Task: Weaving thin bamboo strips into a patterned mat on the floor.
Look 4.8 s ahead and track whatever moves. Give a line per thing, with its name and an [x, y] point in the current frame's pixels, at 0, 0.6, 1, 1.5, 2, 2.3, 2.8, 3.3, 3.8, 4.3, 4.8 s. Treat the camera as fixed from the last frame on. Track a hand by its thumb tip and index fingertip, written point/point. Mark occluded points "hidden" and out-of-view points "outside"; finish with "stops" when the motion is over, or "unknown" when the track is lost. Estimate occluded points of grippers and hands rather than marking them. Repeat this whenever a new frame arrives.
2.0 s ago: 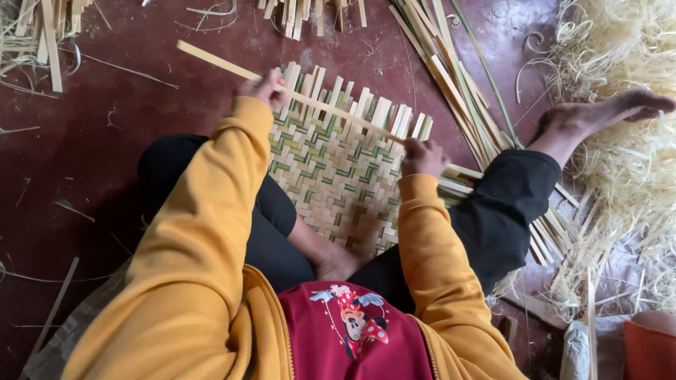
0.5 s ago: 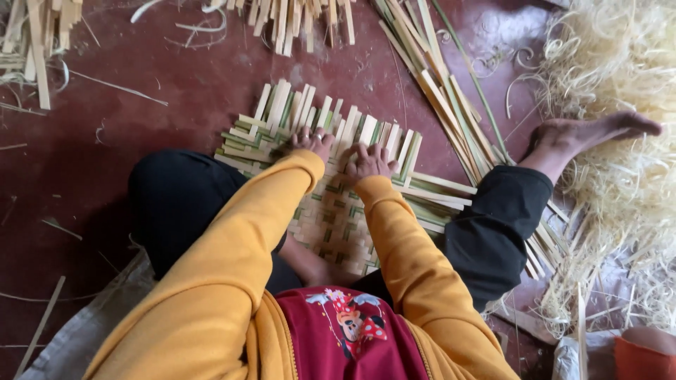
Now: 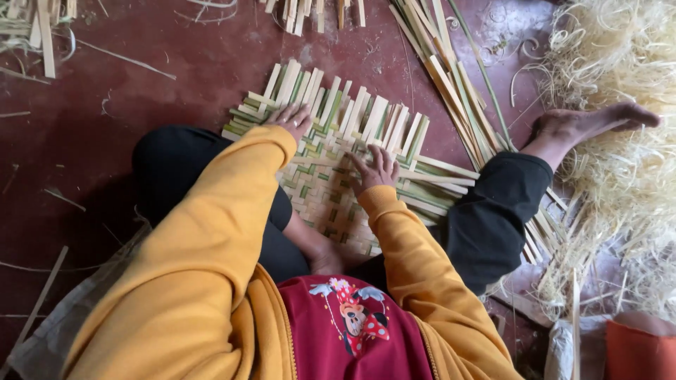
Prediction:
long pale bamboo strip: hidden [340, 155] [358, 137] [364, 136] [361, 136] [362, 139] [356, 143] [354, 138] [356, 138] [355, 136] [348, 132]
left hand: [295, 137]/[310, 117] [312, 144]/[305, 147] [252, 105]/[253, 97] [251, 99]/[252, 96] [253, 101]/[254, 97] [254, 103]/[255, 98] [252, 103]/[253, 100] [254, 99]/[255, 88] [259, 93]/[254, 95] [257, 93]/[252, 94] [252, 82]/[256, 82]
right hand: [350, 180]/[349, 152] [354, 158]/[357, 159] [424, 155]/[431, 156] [417, 177]/[418, 170] [420, 173]/[430, 154] [411, 166]/[423, 153] [405, 161]/[421, 163] [403, 162]/[417, 160] [414, 155]/[425, 161] [407, 154]/[419, 152] [397, 158]/[404, 157]

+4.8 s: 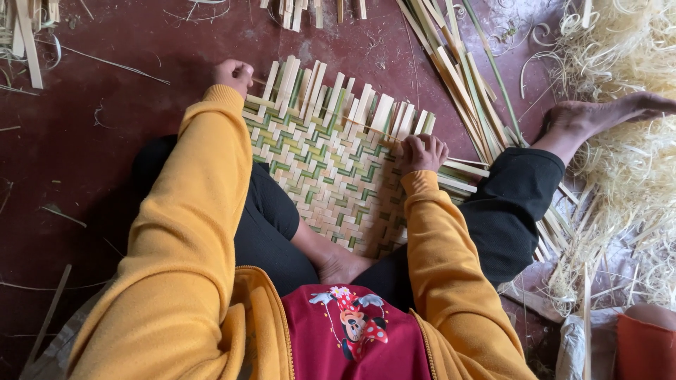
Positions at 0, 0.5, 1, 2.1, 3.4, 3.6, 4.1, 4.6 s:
long pale bamboo strip: [346, 118] [342, 99] [341, 8] [330, 69] [325, 60] [303, 89] [368, 115] [365, 122]
left hand: [246, 70]/[250, 70] [267, 79]/[255, 52] [307, 64]/[305, 59] [324, 84]/[324, 77] [323, 119]/[334, 96] [310, 122]/[317, 103] [302, 140]/[336, 118] [309, 134]/[339, 108]
right hand: [398, 144]/[405, 143] [405, 126]/[413, 120] [378, 67]/[377, 78] [344, 65]/[350, 39] [334, 103]/[334, 93] [386, 97]/[375, 88] [399, 126]/[404, 123] [387, 130]/[390, 131]

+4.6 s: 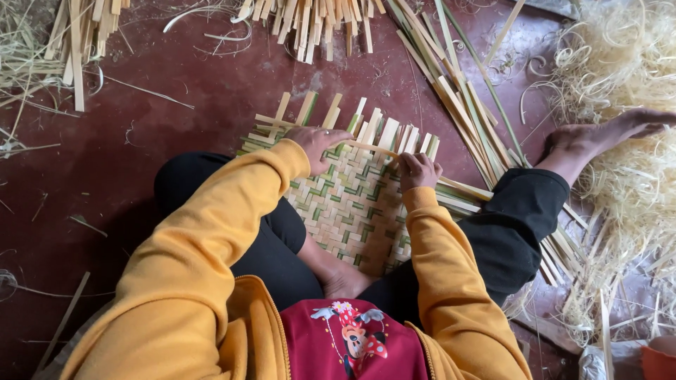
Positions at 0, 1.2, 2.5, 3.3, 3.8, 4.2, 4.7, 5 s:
long pale bamboo strip: [375, 149] [373, 150] [380, 152] [388, 156] [504, 139] [421, 99] stops
woven green and cream bamboo mat: [346, 195] [346, 195] [346, 195] [346, 195] [346, 195] [346, 195] [346, 195] [318, 191]
left hand: [322, 160]/[350, 136] [243, 107]/[249, 112] [248, 120]/[247, 113] [247, 117]/[245, 107] [256, 124]/[256, 121] [256, 122]/[253, 120] [229, 95]/[226, 92] [264, 124]/[262, 124]
right hand: [396, 156]/[399, 157] [425, 159]/[430, 160] [419, 178]/[434, 183] [424, 166]/[427, 164] [510, 146]/[499, 138] [454, 143]/[454, 131] [428, 172]/[430, 177] [428, 171]/[434, 173]

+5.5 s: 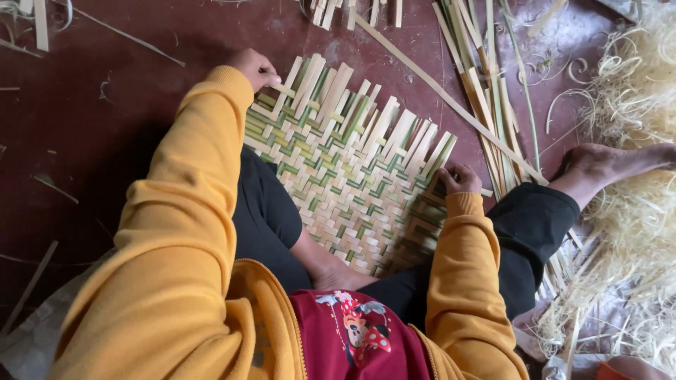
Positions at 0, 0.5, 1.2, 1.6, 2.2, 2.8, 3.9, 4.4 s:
woven green and cream bamboo mat: [343, 174] [347, 177] [351, 172] [354, 171] [358, 171] [348, 170] [358, 170] [355, 169]
left hand: [274, 81]/[274, 81] [268, 72]/[271, 84] [277, 96]/[273, 94] [275, 92]/[270, 91] [265, 90]/[273, 88] [269, 103]/[253, 78] [278, 104]/[274, 102] [274, 105]/[273, 103]
right hand: [440, 173]/[445, 173] [442, 174]/[445, 172] [447, 189]/[450, 182] [448, 188]/[447, 180] [451, 185]/[454, 177] [443, 187]/[448, 181] [447, 194]/[450, 188] [450, 180]/[454, 178]

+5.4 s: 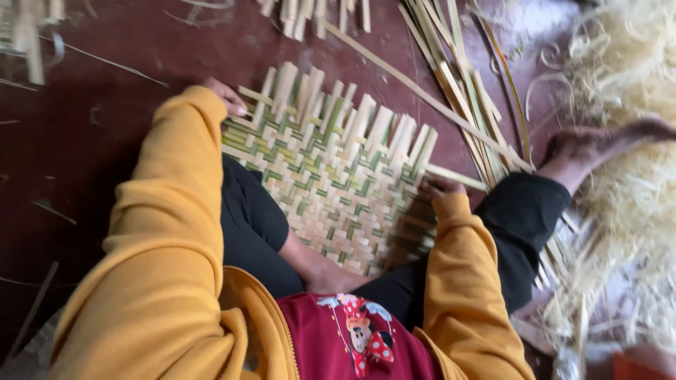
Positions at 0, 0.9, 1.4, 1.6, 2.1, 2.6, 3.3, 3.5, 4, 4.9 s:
left hand: [242, 114]/[242, 106] [255, 108]/[259, 100] [244, 115]/[260, 108] [258, 121]/[271, 107] [271, 114]/[280, 117] [266, 113]/[273, 115] [297, 147]/[309, 136] [294, 141]/[305, 136] [354, 184]/[365, 165] [354, 161]/[366, 156]
right hand: [420, 184]/[423, 181] [420, 182]/[428, 181] [400, 165]/[395, 156] [341, 150]/[333, 140] [297, 137]/[298, 129] [299, 145]/[295, 130] [333, 159]/[331, 145] [338, 157]/[331, 144] [395, 189]/[387, 167] [379, 190]/[376, 168]

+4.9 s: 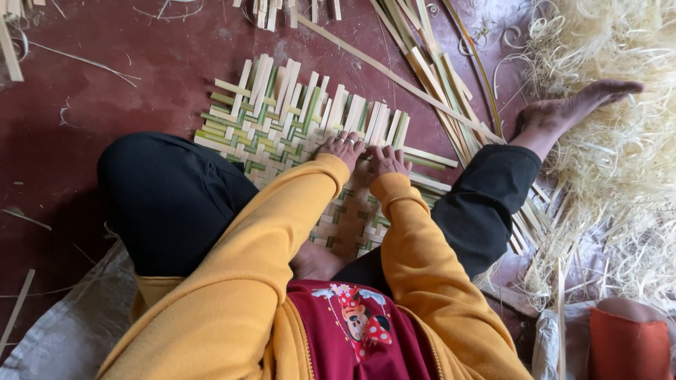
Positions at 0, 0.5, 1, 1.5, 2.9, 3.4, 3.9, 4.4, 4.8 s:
left hand: [346, 151]/[358, 146] [313, 149]/[334, 131] [329, 136]/[337, 136] [329, 133]/[337, 133] [269, 101]/[276, 102] [269, 106]/[274, 104] [260, 99]/[247, 59] [283, 115]/[266, 84] [285, 119]/[272, 77]
right hand: [373, 180]/[368, 157] [369, 165]/[363, 143] [363, 161]/[364, 145] [355, 157]/[360, 144] [291, 130]/[300, 120] [292, 141]/[296, 120] [359, 134]/[352, 121] [404, 136]/[407, 135] [403, 140]/[408, 140]

